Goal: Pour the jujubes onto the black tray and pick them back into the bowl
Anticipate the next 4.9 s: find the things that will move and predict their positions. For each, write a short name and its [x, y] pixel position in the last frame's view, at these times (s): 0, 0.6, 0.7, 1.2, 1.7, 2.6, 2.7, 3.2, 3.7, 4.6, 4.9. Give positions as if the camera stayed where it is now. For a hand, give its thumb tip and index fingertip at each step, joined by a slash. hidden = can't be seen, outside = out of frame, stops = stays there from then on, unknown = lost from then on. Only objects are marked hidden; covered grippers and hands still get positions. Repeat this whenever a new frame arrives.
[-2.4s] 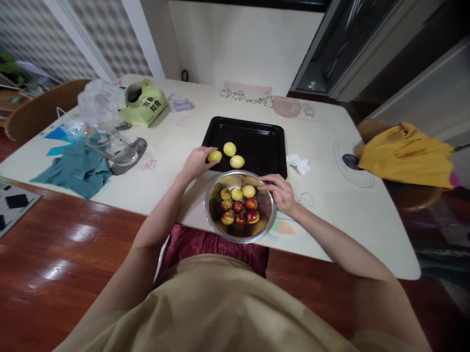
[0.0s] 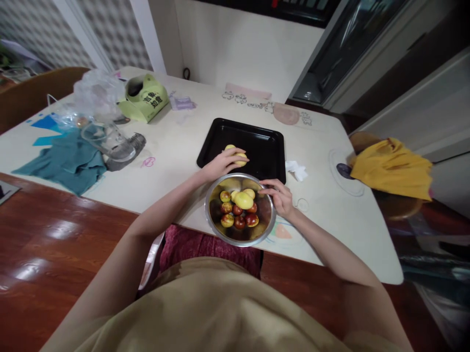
large pale yellow fruit: [240, 159] [251, 208] [253, 215] [250, 217] [247, 217] [250, 221] stops
large round yellow fruit: [230, 148] [230, 148] [230, 148] [230, 148] [230, 148] [230, 153] [228, 152] [230, 190] [229, 207] stops
left hand: [243, 165]/[248, 164] [247, 217]/[265, 208] [250, 225]/[269, 219] [245, 227]/[260, 225] [243, 236]/[267, 223] [230, 159]/[235, 150] [228, 160]/[232, 149] [226, 202]/[234, 186] [227, 220]/[233, 202] [231, 223]/[234, 200] [232, 224]/[234, 201]

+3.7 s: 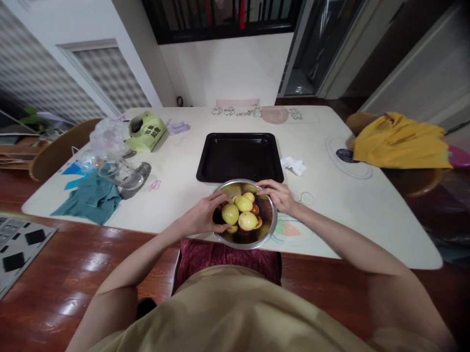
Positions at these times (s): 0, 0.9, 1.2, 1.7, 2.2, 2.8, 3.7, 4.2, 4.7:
left hand: [231, 226]/[233, 208] [234, 229]/[234, 206] [235, 229]/[234, 207] [237, 231]/[233, 208] [236, 232]/[232, 206] [249, 234]/[261, 230] [250, 231]/[262, 214] [252, 229]/[261, 216] [253, 232]/[262, 212]

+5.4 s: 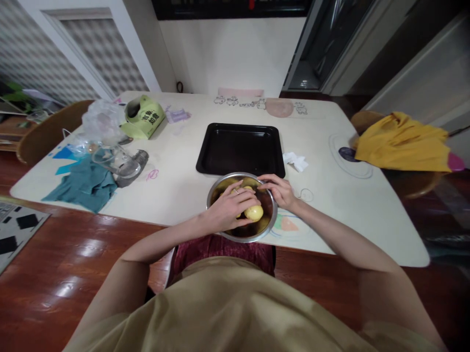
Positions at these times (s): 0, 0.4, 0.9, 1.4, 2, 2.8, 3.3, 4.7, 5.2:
stainless steel bowl: [242, 207] [242, 207] [242, 207] [241, 206] [244, 167] [245, 145] [246, 143] [231, 211] [234, 211]
large oval yellow fruit: [244, 196] [244, 196] [244, 196] [244, 193] [246, 156] [219, 139] stops
large pale yellow fruit: [253, 211] [251, 213] [252, 212] [255, 209] [256, 169] [242, 146] [242, 150] [227, 156] [227, 156]
large round yellow fruit: [235, 212] [235, 212] [235, 212] [231, 206] [233, 175] [236, 168] stops
left hand: [255, 220]/[261, 208] [256, 227]/[265, 207] [221, 182]/[227, 169] [208, 181]/[219, 174] [245, 185]/[253, 158] [237, 164]/[236, 143] [238, 168]/[237, 147] [213, 169]/[224, 156] [202, 202]/[217, 180]
right hand: [272, 189]/[258, 190] [273, 189]/[257, 190] [275, 190]/[263, 189] [260, 214]/[262, 213] [271, 174]/[268, 173] [267, 137]/[266, 144] [266, 132]/[269, 139] [250, 188]/[251, 191] [250, 163]/[247, 158]

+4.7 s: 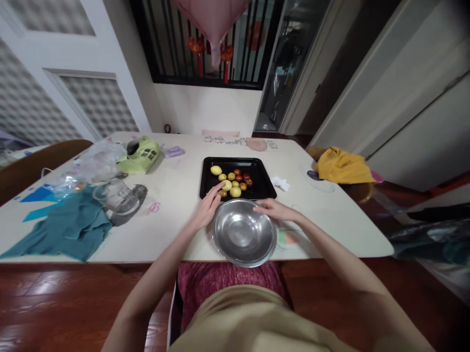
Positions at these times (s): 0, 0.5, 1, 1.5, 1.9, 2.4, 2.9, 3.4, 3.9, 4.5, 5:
red-yellow mottled jujube: [243, 186] [246, 187] [253, 205] [245, 221] stops
yellow-brown speckled jujube: [223, 194] [223, 194] [223, 194] [223, 194] [223, 194] [223, 194] [223, 194] [220, 191] [221, 193] [231, 223] [233, 224]
left hand: [219, 195]/[226, 184] [215, 227]/[225, 205] [221, 232]/[233, 213] [221, 231]/[234, 215] [221, 231]/[234, 215] [220, 231]/[233, 215] [216, 219]/[226, 209] [226, 194]/[220, 190] [223, 197]/[222, 188] [228, 228]/[239, 213] [232, 218]/[235, 203]
right hand: [252, 210]/[252, 214] [244, 189]/[240, 185] [248, 208]/[246, 201] [244, 224]/[238, 219] [246, 219]/[240, 220] [242, 216]/[235, 219] [261, 221]/[254, 224] [269, 228]/[257, 230] stops

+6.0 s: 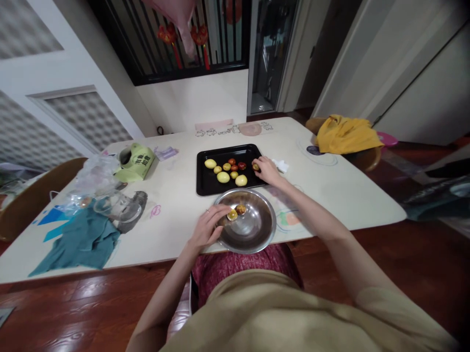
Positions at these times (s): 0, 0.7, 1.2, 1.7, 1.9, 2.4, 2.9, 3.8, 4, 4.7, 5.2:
red and yellow jujube: [256, 166] [254, 205] [252, 214] stops
yellowish jujube: [217, 169] [217, 169] [217, 169] [217, 169] [217, 169] [217, 169] [213, 174] [236, 224] [236, 225] [245, 228] [238, 229]
left hand: [224, 228]/[233, 211] [225, 226]/[234, 211] [224, 227]/[234, 212] [224, 226]/[234, 211] [222, 227]/[233, 213] [212, 173]/[225, 165] [213, 179]/[220, 175] [239, 232]/[243, 224] [238, 231]/[243, 225] [241, 230]/[245, 227] [222, 223]/[235, 217]
right hand: [257, 172]/[252, 167] [253, 210]/[249, 204] [253, 220]/[246, 213] [250, 216]/[246, 208] [261, 207]/[257, 203] [279, 208]/[265, 207] [279, 207]/[264, 209] [278, 207]/[263, 211] [278, 207]/[264, 212] [278, 207]/[264, 212] [251, 171]/[246, 167]

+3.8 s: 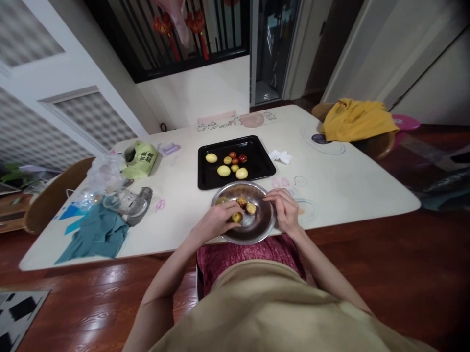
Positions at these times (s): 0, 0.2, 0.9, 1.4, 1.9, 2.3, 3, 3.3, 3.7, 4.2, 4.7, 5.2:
dark red and yellow jujube: [242, 158] [242, 158] [242, 158] [242, 158] [245, 161] [252, 177] [244, 215] stops
left hand: [240, 224]/[244, 216] [239, 223]/[244, 217] [240, 222]/[245, 219] [222, 216]/[235, 210] [223, 219]/[236, 213] [223, 218]/[235, 214] [222, 219]/[235, 215] [222, 218]/[235, 216] [222, 218]/[235, 216] [224, 169]/[228, 165] [229, 161]/[230, 159] [232, 164]/[233, 155]
right hand: [277, 199]/[263, 203] [277, 199]/[263, 204] [278, 199]/[264, 204] [252, 164]/[246, 159] [247, 165]/[242, 162] [252, 181]/[246, 176] [247, 218]/[239, 218] [248, 216]/[243, 217] [259, 207]/[255, 208] [268, 204]/[258, 210] stops

